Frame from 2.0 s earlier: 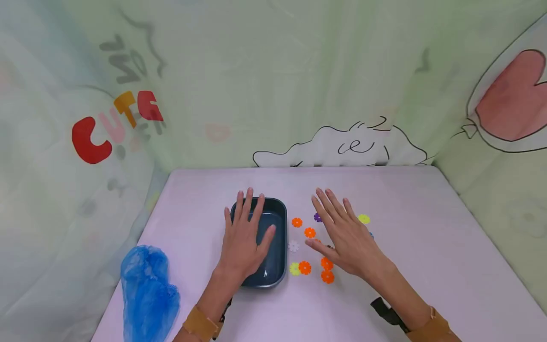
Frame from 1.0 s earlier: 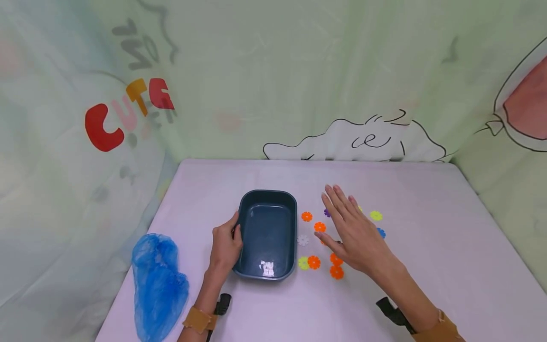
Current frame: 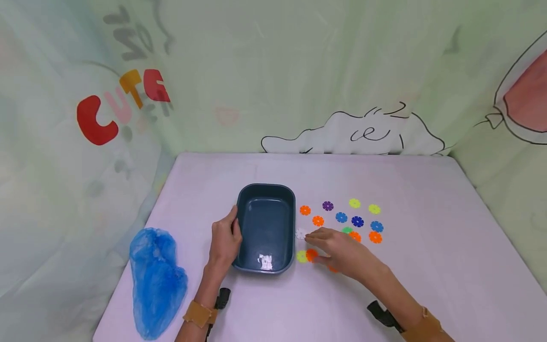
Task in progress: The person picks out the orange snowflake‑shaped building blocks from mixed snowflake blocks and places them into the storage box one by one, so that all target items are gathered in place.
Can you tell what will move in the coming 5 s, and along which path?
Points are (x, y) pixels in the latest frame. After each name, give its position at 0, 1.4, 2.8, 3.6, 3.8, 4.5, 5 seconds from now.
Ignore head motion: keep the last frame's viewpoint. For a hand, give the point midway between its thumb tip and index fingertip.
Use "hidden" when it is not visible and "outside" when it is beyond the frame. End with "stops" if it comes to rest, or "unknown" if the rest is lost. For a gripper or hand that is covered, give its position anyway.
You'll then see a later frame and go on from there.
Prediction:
orange snowflake block: (312, 256) (312, 255) (315, 254) (318, 234) (314, 231) (286, 229) (266, 232)
right hand: (322, 251) (321, 257) (325, 256) (329, 237) (325, 233) (299, 231) (280, 236)

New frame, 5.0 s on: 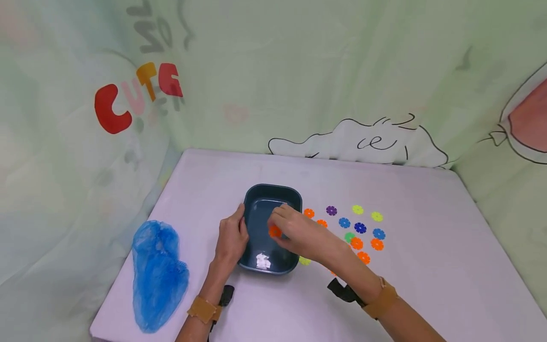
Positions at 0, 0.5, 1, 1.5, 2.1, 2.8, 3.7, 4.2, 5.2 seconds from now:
orange snowflake block: (274, 231) (256, 239) (255, 245) (256, 246) (256, 248) (257, 249) (256, 248) (252, 251) (251, 252)
right hand: (286, 236) (265, 242) (264, 246) (264, 247) (265, 249) (266, 249) (264, 249) (260, 252) (260, 248)

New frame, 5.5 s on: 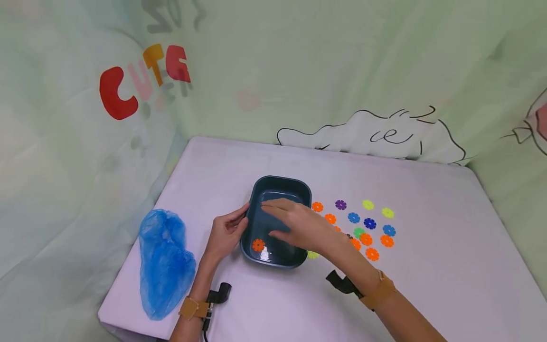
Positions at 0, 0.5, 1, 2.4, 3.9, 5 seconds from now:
right hand: (279, 223) (349, 221) (359, 250) (355, 253) (358, 259) (353, 250)

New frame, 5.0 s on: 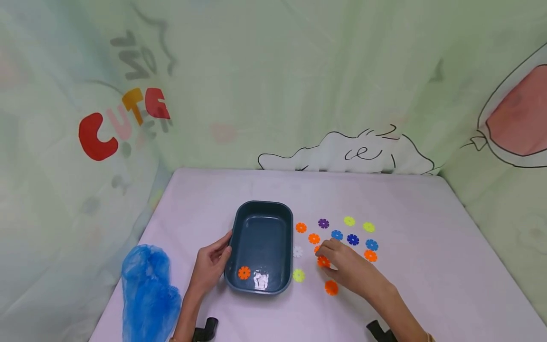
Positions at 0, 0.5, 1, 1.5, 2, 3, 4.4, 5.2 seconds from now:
orange snowflake block: (324, 261) (295, 258) (272, 266) (265, 271) (263, 273) stops
right hand: (331, 266) (304, 262) (281, 270) (274, 273) (272, 278) (269, 275) stops

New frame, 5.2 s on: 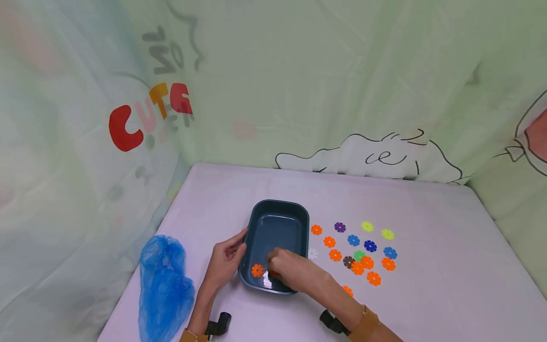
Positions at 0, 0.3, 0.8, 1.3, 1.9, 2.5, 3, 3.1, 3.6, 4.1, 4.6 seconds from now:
orange snowflake block: (346, 291) (346, 291) (346, 291) (346, 291) (346, 291) (346, 290) (345, 291) (346, 291) (346, 291) (346, 289) (346, 278)
right hand: (281, 275) (282, 274) (285, 270) (320, 246) (358, 272) (358, 298) (358, 299) (358, 299) (358, 298) (358, 297) (355, 284)

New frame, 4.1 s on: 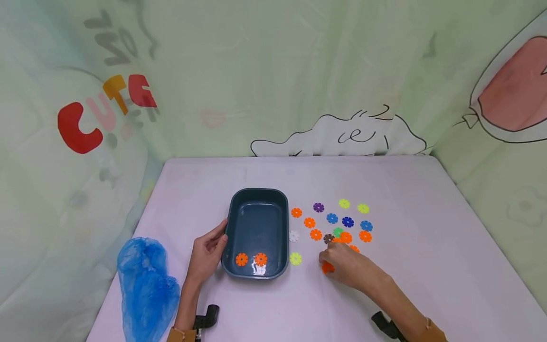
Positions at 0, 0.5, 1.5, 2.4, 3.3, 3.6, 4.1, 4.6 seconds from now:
orange snowflake block: (327, 267) (326, 257) (289, 230) (254, 236) (248, 245) stops
right hand: (339, 272) (335, 261) (301, 234) (263, 240) (256, 247) stops

